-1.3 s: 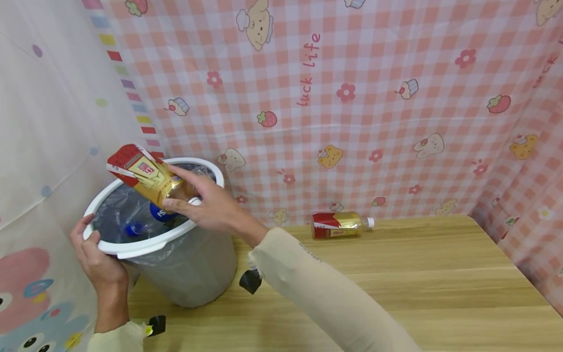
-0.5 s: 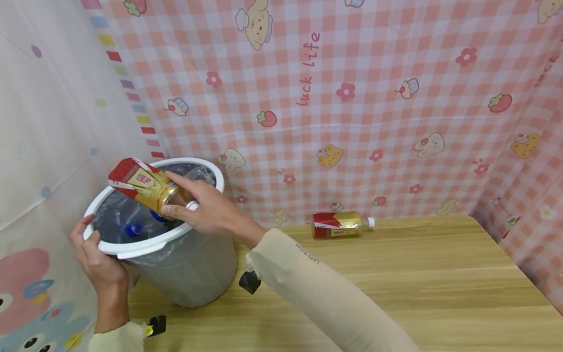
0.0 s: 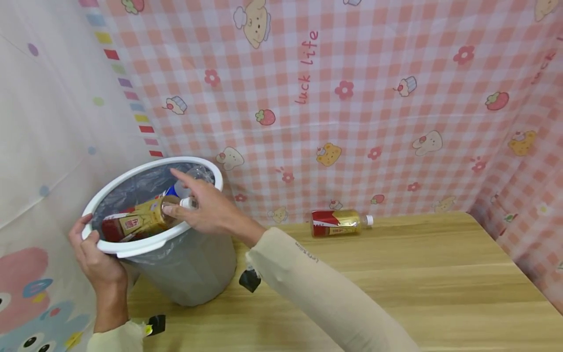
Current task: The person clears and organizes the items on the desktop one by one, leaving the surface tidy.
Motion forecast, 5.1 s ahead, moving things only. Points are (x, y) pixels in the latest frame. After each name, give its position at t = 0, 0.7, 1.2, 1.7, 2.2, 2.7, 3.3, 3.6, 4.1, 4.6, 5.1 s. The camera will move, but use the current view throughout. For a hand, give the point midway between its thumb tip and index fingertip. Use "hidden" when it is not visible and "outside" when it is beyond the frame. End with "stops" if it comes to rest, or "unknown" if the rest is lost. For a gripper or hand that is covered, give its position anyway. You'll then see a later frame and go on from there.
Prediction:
right hand: (171, 187) (178, 188) (192, 187) (223, 193) (287, 202) (344, 202) (372, 206) (372, 211) (363, 213) (359, 214) (355, 218)

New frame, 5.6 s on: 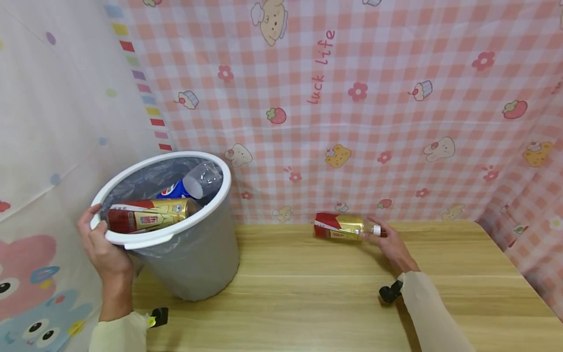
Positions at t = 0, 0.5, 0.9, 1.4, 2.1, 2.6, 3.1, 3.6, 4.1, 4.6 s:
red and gold labeled tea bottle: (345, 228) (342, 229) (339, 229) (329, 219) (302, 185) (264, 167) (222, 152) (194, 153) (174, 159) (168, 163)
right hand: (360, 222) (360, 221) (356, 222) (350, 210) (333, 180) (301, 160) (260, 145) (225, 144) (205, 154) (199, 153)

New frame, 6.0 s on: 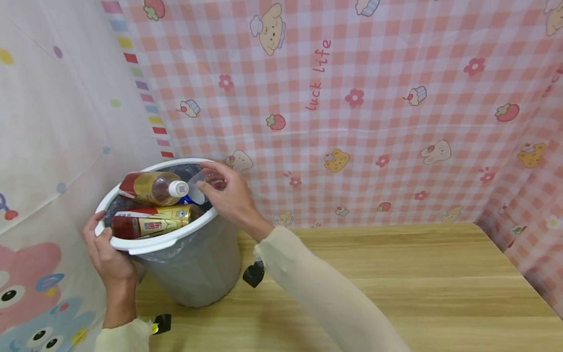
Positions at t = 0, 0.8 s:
right hand: (201, 173) (271, 195)

